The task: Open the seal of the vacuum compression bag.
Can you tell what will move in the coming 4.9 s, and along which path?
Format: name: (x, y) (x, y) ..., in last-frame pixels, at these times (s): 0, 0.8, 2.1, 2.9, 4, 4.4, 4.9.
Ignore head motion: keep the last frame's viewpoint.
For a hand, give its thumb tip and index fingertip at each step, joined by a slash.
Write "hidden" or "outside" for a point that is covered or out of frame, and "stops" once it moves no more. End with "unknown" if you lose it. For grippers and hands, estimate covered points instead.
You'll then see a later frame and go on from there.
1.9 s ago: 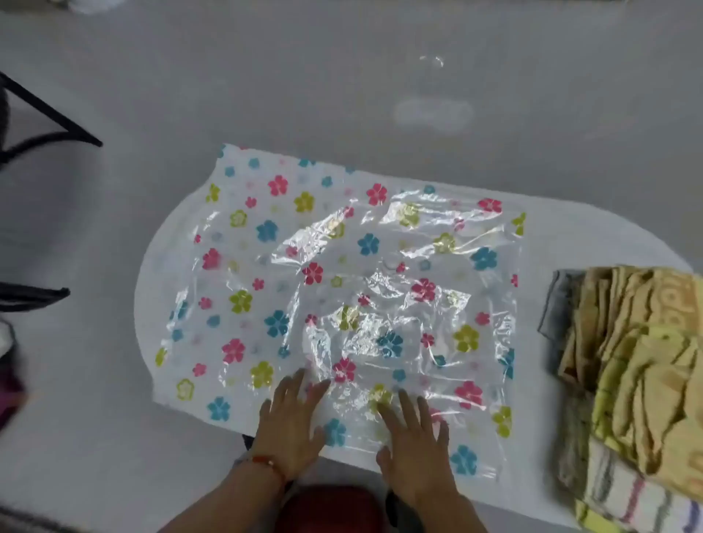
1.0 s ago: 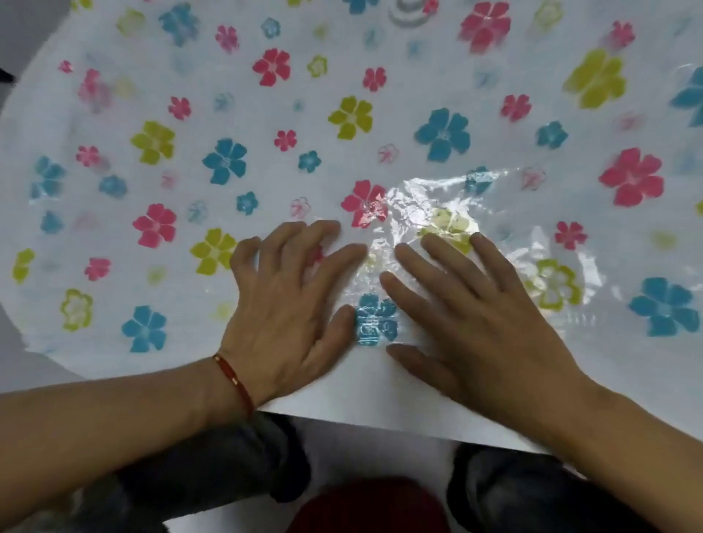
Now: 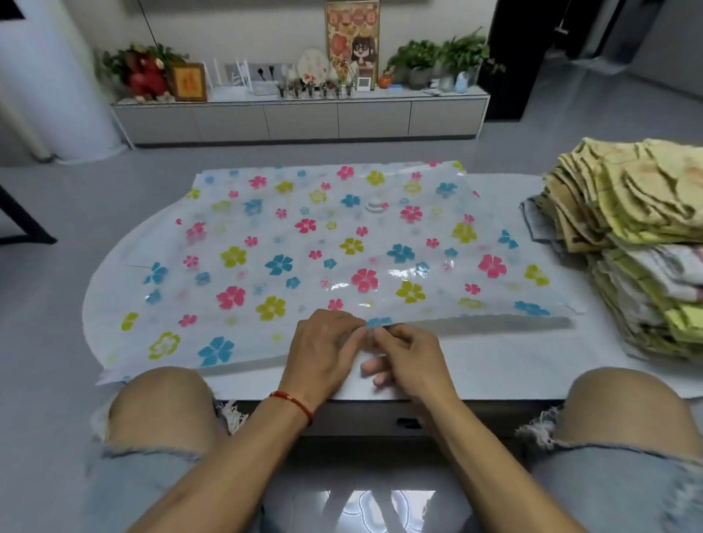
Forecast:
floral vacuum compression bag: (335, 247) (333, 249) (334, 245) (331, 248) (317, 249) (333, 247) (352, 249)
left hand: (362, 327)/(365, 324) (358, 325)/(365, 323) (353, 321)/(356, 323) (358, 348)/(335, 274) (343, 349)/(326, 267) (334, 318)/(336, 252) (294, 243)/(312, 236)
right hand: (376, 327)/(369, 339) (377, 335)/(368, 343) (382, 345)/(378, 362) (407, 357)/(398, 315) (497, 324)/(498, 287) (460, 326)/(462, 289) (347, 361)/(347, 373)

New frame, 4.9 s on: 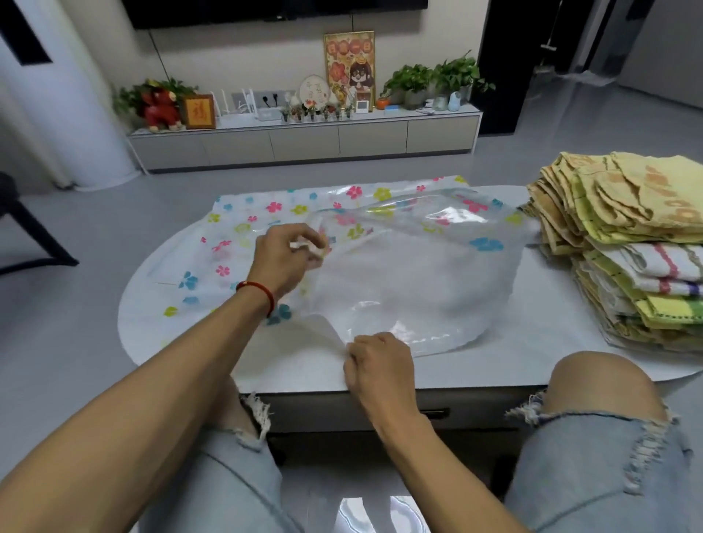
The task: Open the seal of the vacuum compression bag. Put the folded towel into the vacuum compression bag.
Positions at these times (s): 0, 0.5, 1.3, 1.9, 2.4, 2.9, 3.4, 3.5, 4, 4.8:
floral vacuum compression bag: (357, 258) (352, 264) (365, 262) (370, 265) (366, 261) (331, 260) (366, 251) (372, 250) (335, 249) (370, 242)
yellow towel with orange lettering: (654, 190) (654, 190) (654, 190) (654, 190) (654, 190) (654, 190) (662, 193) (662, 192) (585, 222) (430, 216)
left hand: (307, 253)/(322, 246) (273, 285)/(295, 277) (248, 255)/(257, 247) (211, 239)/(227, 228) (328, 278)/(344, 257) (385, 265)/(393, 219) (404, 219)/(401, 166) (404, 217)/(400, 165) (402, 202)/(403, 140) (414, 204)/(422, 138)
right hand: (356, 355)/(357, 366) (338, 345)/(340, 354) (302, 369)/(303, 360) (282, 358)/(287, 372) (375, 328)/(392, 300) (488, 263)/(480, 259) (700, 210)/(701, 187) (696, 206)/outside (594, 195)/(562, 180) (444, 230)/(443, 213)

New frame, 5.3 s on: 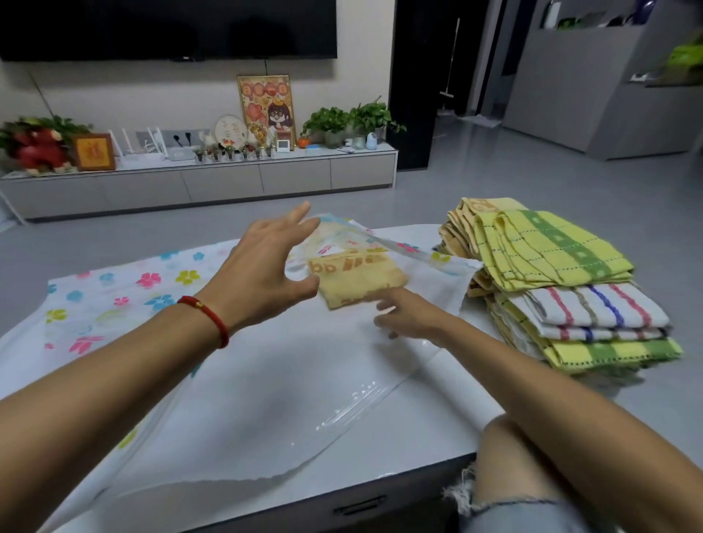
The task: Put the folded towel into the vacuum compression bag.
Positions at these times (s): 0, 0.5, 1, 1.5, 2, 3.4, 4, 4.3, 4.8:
floral vacuum compression bag: (253, 341) (275, 334) (275, 337) (245, 365) (239, 347) (262, 339) (241, 359) (229, 360) (242, 334)
yellow-green checked towel: (549, 248) (536, 246) (557, 249) (333, 335) (246, 274) (263, 314) stops
white towel with red and blue stripes: (593, 310) (593, 310) (593, 310) (593, 310) (593, 310) (599, 294) (591, 327) (302, 421) (164, 390)
left hand: (319, 277)/(319, 216) (310, 276)/(325, 240) (307, 282)/(321, 243) (266, 341)/(279, 293) (232, 308)/(234, 225) (270, 328)/(280, 263) (254, 342)/(269, 279) (240, 352)/(258, 296) (139, 404)/(147, 331)
right hand: (380, 318)/(365, 295) (582, 243)/(569, 226) (558, 232)/(536, 220) (360, 292)/(344, 264) (258, 279)/(263, 253) (548, 280)/(539, 276) (576, 285)/(552, 273) (335, 343)/(314, 333) (217, 352)/(202, 326)

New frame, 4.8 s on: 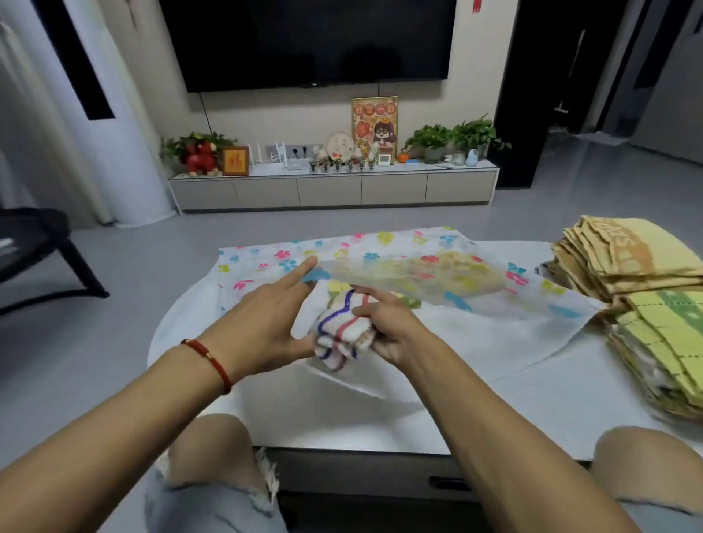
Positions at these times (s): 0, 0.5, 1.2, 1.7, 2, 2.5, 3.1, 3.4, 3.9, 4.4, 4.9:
floral vacuum compression bag: (390, 302) (393, 308) (388, 310) (369, 318) (384, 327) (366, 325) (393, 306) (397, 308) (390, 321) (435, 303) (411, 314)
white towel with red and blue stripes: (344, 327) (306, 299) (325, 302) stops
yellow-green checked towel: (670, 335) (670, 335) (670, 335) outside outside (635, 352) (450, 271) (457, 270) (458, 277) stops
yellow towel with orange lettering: (632, 248) (632, 248) (632, 248) (632, 248) (632, 248) (632, 248) (632, 248) (632, 248) (632, 248) (614, 247) (645, 262)
left hand: (318, 338)/(323, 289) (310, 318)/(319, 273) (343, 323)/(333, 275) (452, 342)/(456, 302) (446, 303)/(450, 257) (442, 260)/(447, 206) (430, 229)/(444, 182) (430, 238)/(444, 192) (475, 266)/(480, 232) (501, 251)/(493, 217) (479, 258)/(484, 224)
right hand: (356, 319)/(346, 297) (276, 325)/(288, 311) (350, 357)/(334, 350) outside outside (618, 302)/(593, 290) (459, 282)/(462, 266) (469, 277)/(474, 268) (539, 319)/(527, 322) (651, 245)/(645, 232) (659, 236)/(638, 226)

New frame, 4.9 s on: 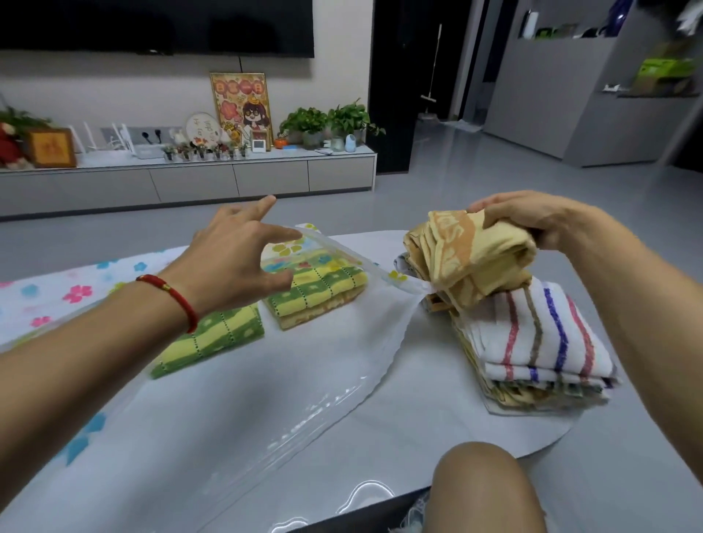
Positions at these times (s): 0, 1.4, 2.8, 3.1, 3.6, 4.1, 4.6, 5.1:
floral vacuum compression bag: (209, 363) (164, 367) (173, 393) (169, 405) (139, 406) (136, 380) (133, 378) (150, 376)
yellow towel with orange lettering: (472, 253) (197, 310) (233, 305) stops
white towel with red and blue stripes: (538, 333) (538, 333) (531, 335) (555, 359) (193, 392) (20, 447) (18, 364) (10, 359)
left hand: (295, 275)/(302, 229) (102, 303)/(102, 212) (253, 330)/(259, 270) (235, 348)/(248, 293) (122, 411)/(145, 353) (3, 427)/(39, 333) outside/(14, 310) outside/(8, 302)
right hand: (479, 227)/(462, 217) (182, 322)/(207, 291) (543, 329)/(547, 299) (542, 317)/(522, 296) (260, 315)/(245, 283) (142, 369)/(125, 333) (61, 373)/(76, 331) (46, 385)/(75, 344)

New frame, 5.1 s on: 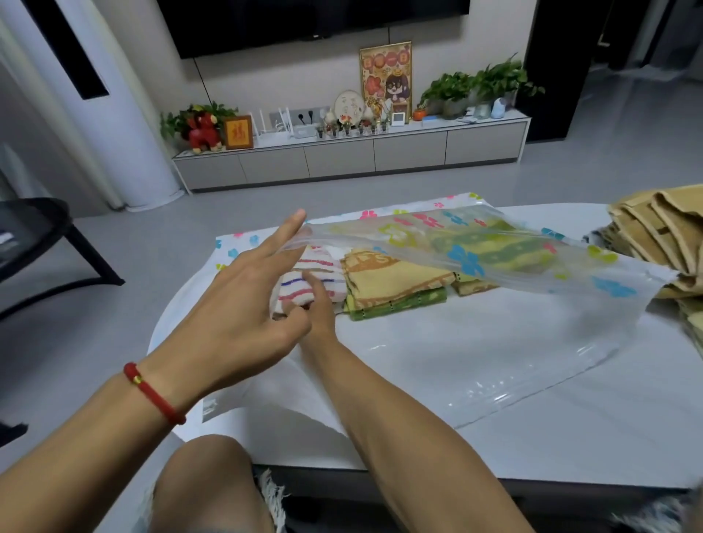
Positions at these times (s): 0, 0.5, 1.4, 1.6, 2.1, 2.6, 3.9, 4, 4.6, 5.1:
floral vacuum compression bag: (423, 308) (416, 306) (423, 299) (415, 301) (427, 320) (429, 323) (415, 314) (418, 311) (456, 290) (428, 298)
white towel with red and blue stripes: (308, 280) (336, 280) (336, 280) (336, 280) (336, 280) hidden hidden hidden hidden hidden
white towel with green and black stripes: outside outside outside outside outside outside (527, 292) stops
tan towel with brown dotted trim: (665, 229) (665, 229) (665, 229) (665, 229) (665, 229) (665, 229) (665, 229) (665, 229) (692, 238) outside
left hand: (312, 302)/(327, 234) (345, 291)/(356, 240) (471, 247)/(482, 181) (484, 271)/(495, 216) (526, 267)/(526, 203) (532, 244)/(529, 177) (551, 246)/(529, 206) (564, 253)/(539, 217) (582, 236)/(547, 203) (555, 236)/(550, 175)
right hand: (289, 309)/(301, 282) (395, 307)/(402, 274) (483, 275)/(482, 248) (504, 312)/(506, 294) outside outside (602, 282)/(591, 277) (673, 261)/(658, 261) outside outside

